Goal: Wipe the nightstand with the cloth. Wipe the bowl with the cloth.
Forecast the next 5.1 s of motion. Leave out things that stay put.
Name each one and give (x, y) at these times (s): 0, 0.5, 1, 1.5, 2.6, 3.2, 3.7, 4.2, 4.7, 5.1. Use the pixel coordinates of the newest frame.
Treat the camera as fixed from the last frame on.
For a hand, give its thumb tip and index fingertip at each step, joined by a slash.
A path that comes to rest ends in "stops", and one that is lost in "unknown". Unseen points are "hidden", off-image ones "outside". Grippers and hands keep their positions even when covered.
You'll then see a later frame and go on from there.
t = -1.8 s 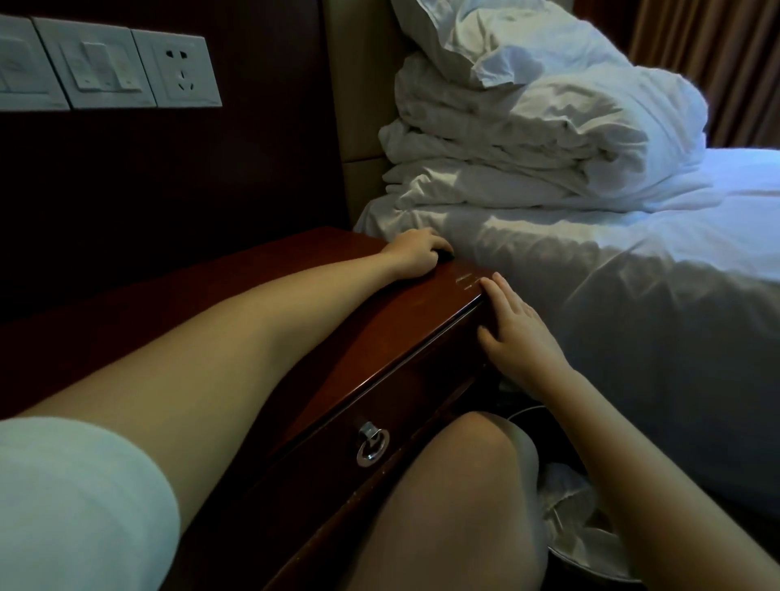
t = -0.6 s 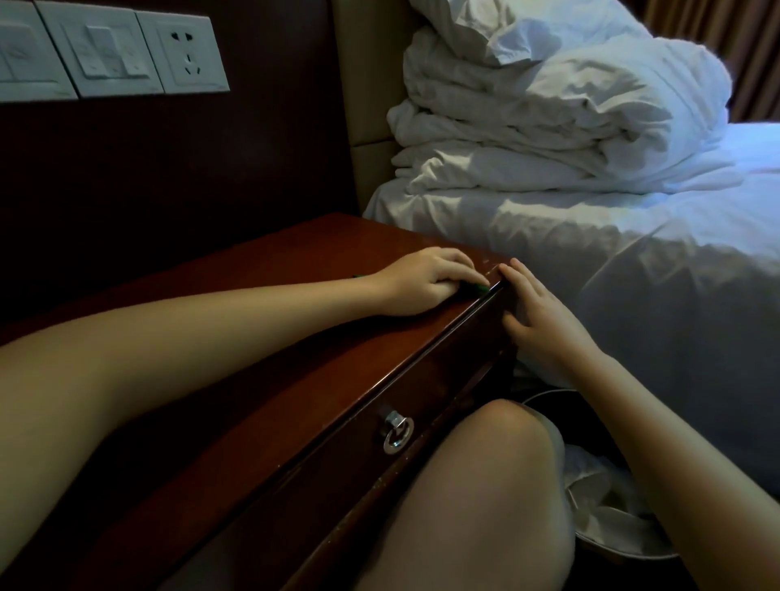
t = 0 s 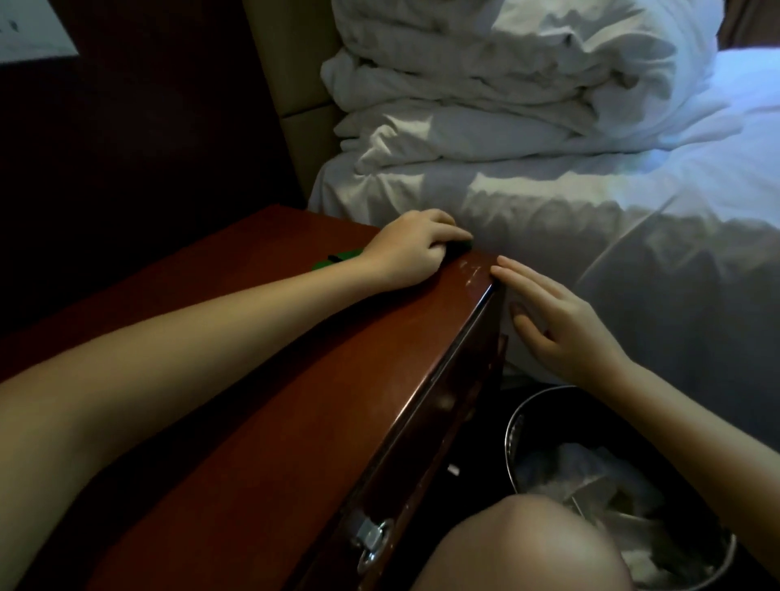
green cloth: (347, 258) (353, 266) (371, 267) (372, 293) (17, 519) outside outside hidden hidden hidden
left hand: (440, 236)/(468, 231) (454, 264)/(486, 259) (464, 276)/(496, 264) (466, 282)/(487, 270) (196, 484)/(268, 448) outside outside/(5, 504) unknown
right hand: (515, 306)/(493, 264) (513, 309)/(496, 265) (503, 311)/(508, 274) (512, 290)/(504, 274) (324, 474)/(372, 401) outside/(264, 528) outside unknown

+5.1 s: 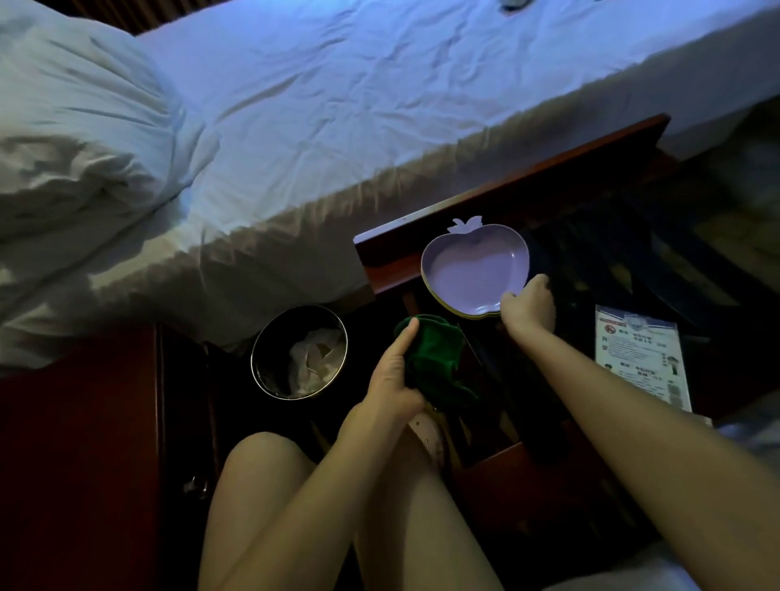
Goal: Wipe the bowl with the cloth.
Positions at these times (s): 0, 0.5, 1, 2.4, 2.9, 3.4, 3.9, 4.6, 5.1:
green cloth: (435, 356) (450, 395) (467, 351) (566, 495) (566, 466) (541, 429) (508, 438) (564, 487) (501, 474)
purple apple-shaped bowl: (475, 269) (506, 286) (508, 373) (508, 442) (502, 444) (499, 452) (513, 457) (516, 446) (515, 460)
left hand: (429, 321)/(443, 334) (438, 354)/(448, 365) (473, 366)/(455, 322) (553, 529)/(578, 487) (576, 493)/(577, 449) (551, 459)/(551, 417) (504, 467)/(513, 428) (560, 534)/(575, 490) (493, 505)/(509, 470)
right hand: (517, 297)/(527, 291) (563, 302)/(566, 300) (554, 414)/(544, 384) (594, 479)/(584, 449) (581, 474)/(565, 447) (582, 472)/(565, 444) (578, 473)/(574, 447) (586, 468)/(570, 445) (579, 464)/(565, 436)

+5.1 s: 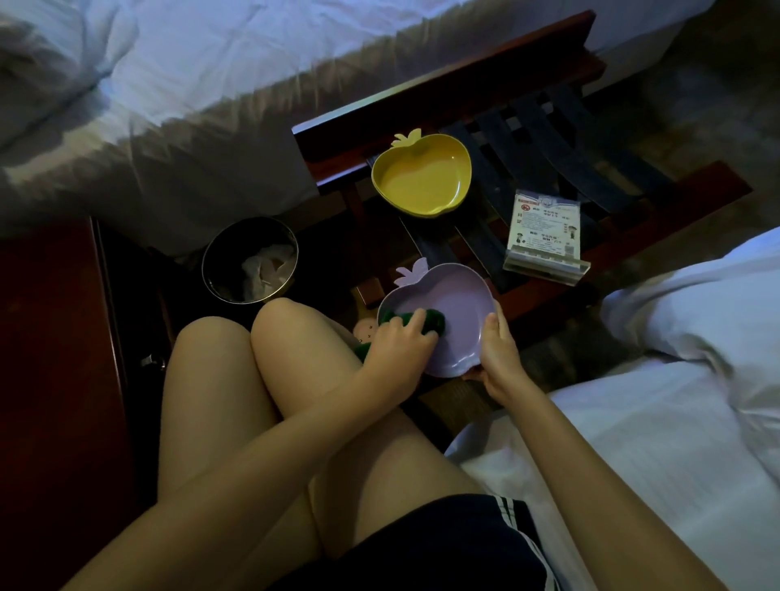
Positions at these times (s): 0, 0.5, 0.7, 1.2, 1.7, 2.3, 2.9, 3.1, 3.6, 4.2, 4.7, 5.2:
green cloth: (427, 323) (488, 287) (458, 263) (501, 260) (461, 283) (427, 264) (410, 268) (415, 264) (430, 282) (511, 260) (494, 252) (474, 275)
purple apple-shaped bowl: (441, 317) (476, 283) (480, 286) (479, 283) (483, 285) (483, 285) (483, 285) (483, 285) (483, 285) hidden hidden hidden
yellow apple-shaped bowl: (422, 174) (422, 174) (422, 174) (422, 174) (422, 174) (421, 173) (427, 174) (434, 162) (501, 270) (476, 284) (479, 286) (486, 287)
left hand: (419, 346)/(434, 321) (478, 314)/(496, 289) (453, 291)/(458, 266) (494, 295)/(505, 264) (462, 273)/(469, 260) (427, 231)/(435, 224) (413, 238)/(422, 231) (413, 231)/(423, 222) (433, 248)/(442, 223) (502, 270)/(514, 245) (488, 271)/(496, 245) (458, 289)/(478, 265)
right hand: (490, 312)/(483, 296) (530, 279)/(538, 268) (529, 280)/(536, 270) (531, 277)/(534, 265) (544, 278)/(559, 270) (457, 178)/(469, 165) (478, 180)/(482, 165) (484, 155)/(484, 141) (558, 272)/(550, 258) (534, 290)/(528, 277) (536, 290)/(535, 270) (538, 289)/(538, 269)

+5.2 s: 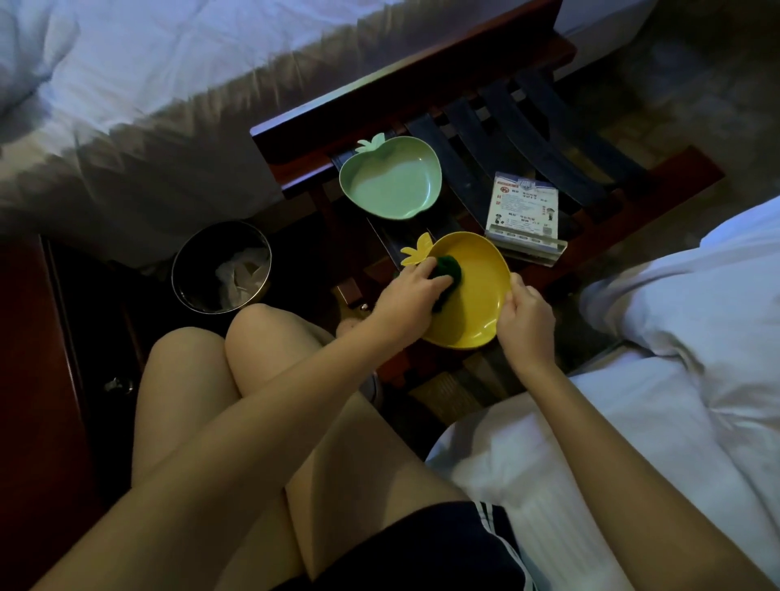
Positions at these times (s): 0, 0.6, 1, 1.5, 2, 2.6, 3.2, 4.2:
green cloth: (446, 278) (441, 299) (457, 276) (430, 318) (453, 255) (475, 298) (434, 313) (429, 295)
yellow apple-shaped bowl: (458, 290) (450, 286) (447, 287) (447, 284) (447, 284) (436, 283) (433, 282) (438, 292)
left hand: (431, 294)/(450, 267) (419, 311)/(451, 292) (454, 296)/(469, 256) (428, 299)/(416, 306) (444, 268)/(463, 238) (466, 303)/(491, 280) (421, 315)/(449, 302) (428, 279)/(441, 252)
right hand: (511, 290)/(511, 269) (505, 294)/(511, 271) (503, 294)/(505, 274) (504, 292)/(507, 270) (502, 288)/(499, 272) (498, 291)/(500, 271) (491, 285)/(495, 266) (501, 276)/(512, 265)

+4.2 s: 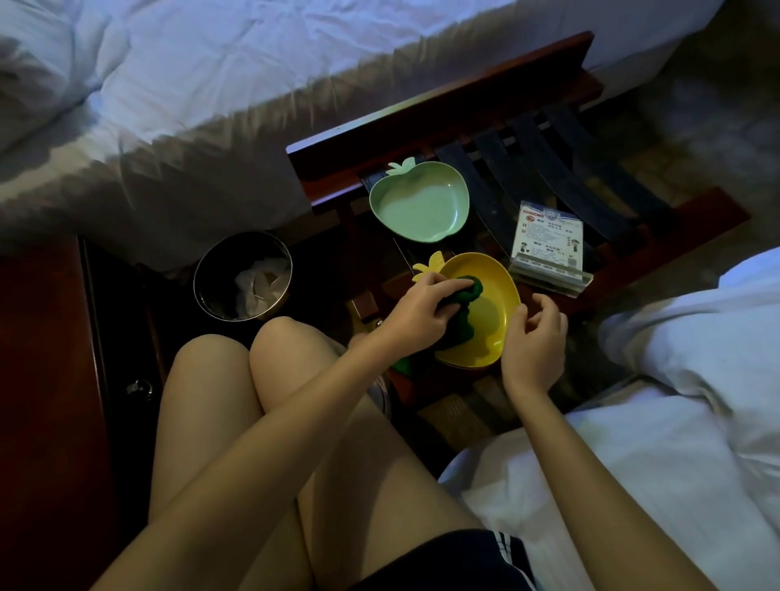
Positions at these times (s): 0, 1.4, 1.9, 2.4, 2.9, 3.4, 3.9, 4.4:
green cloth: (453, 319) (400, 297) (403, 287) (494, 246) (485, 328) (460, 308) (470, 298) (480, 328)
green apple-shaped bowl: (419, 201) (427, 209) (465, 259) (463, 316) (456, 311) (462, 311) (455, 313) (453, 313)
left hand: (454, 303)/(467, 278) (397, 258)/(405, 235) (386, 251)/(387, 222) (480, 261)/(485, 217) (469, 338)/(496, 306) (447, 317)/(473, 280) (452, 300)/(476, 264) (468, 347)/(498, 319)
right hand: (526, 306)/(537, 295) (486, 208)/(486, 205) (523, 263)/(515, 260) (516, 319)/(522, 303) (511, 321)/(519, 283) stops

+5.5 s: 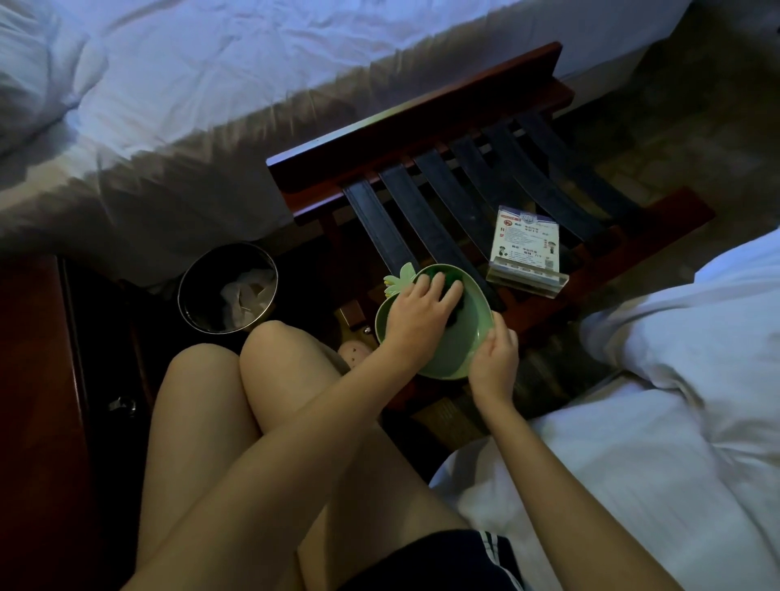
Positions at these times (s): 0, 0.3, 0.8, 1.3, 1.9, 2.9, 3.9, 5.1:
green cloth: (451, 299) (452, 353) (470, 325) (428, 320) (465, 346) (470, 341) (459, 344) (459, 316)
left hand: (443, 311)/(458, 273) (431, 366)/(459, 333) (453, 329)/(475, 299) (412, 336)/(412, 306) (454, 348)/(467, 321) (459, 329)/(477, 306) (448, 333)/(471, 315) (451, 312)/(466, 278)

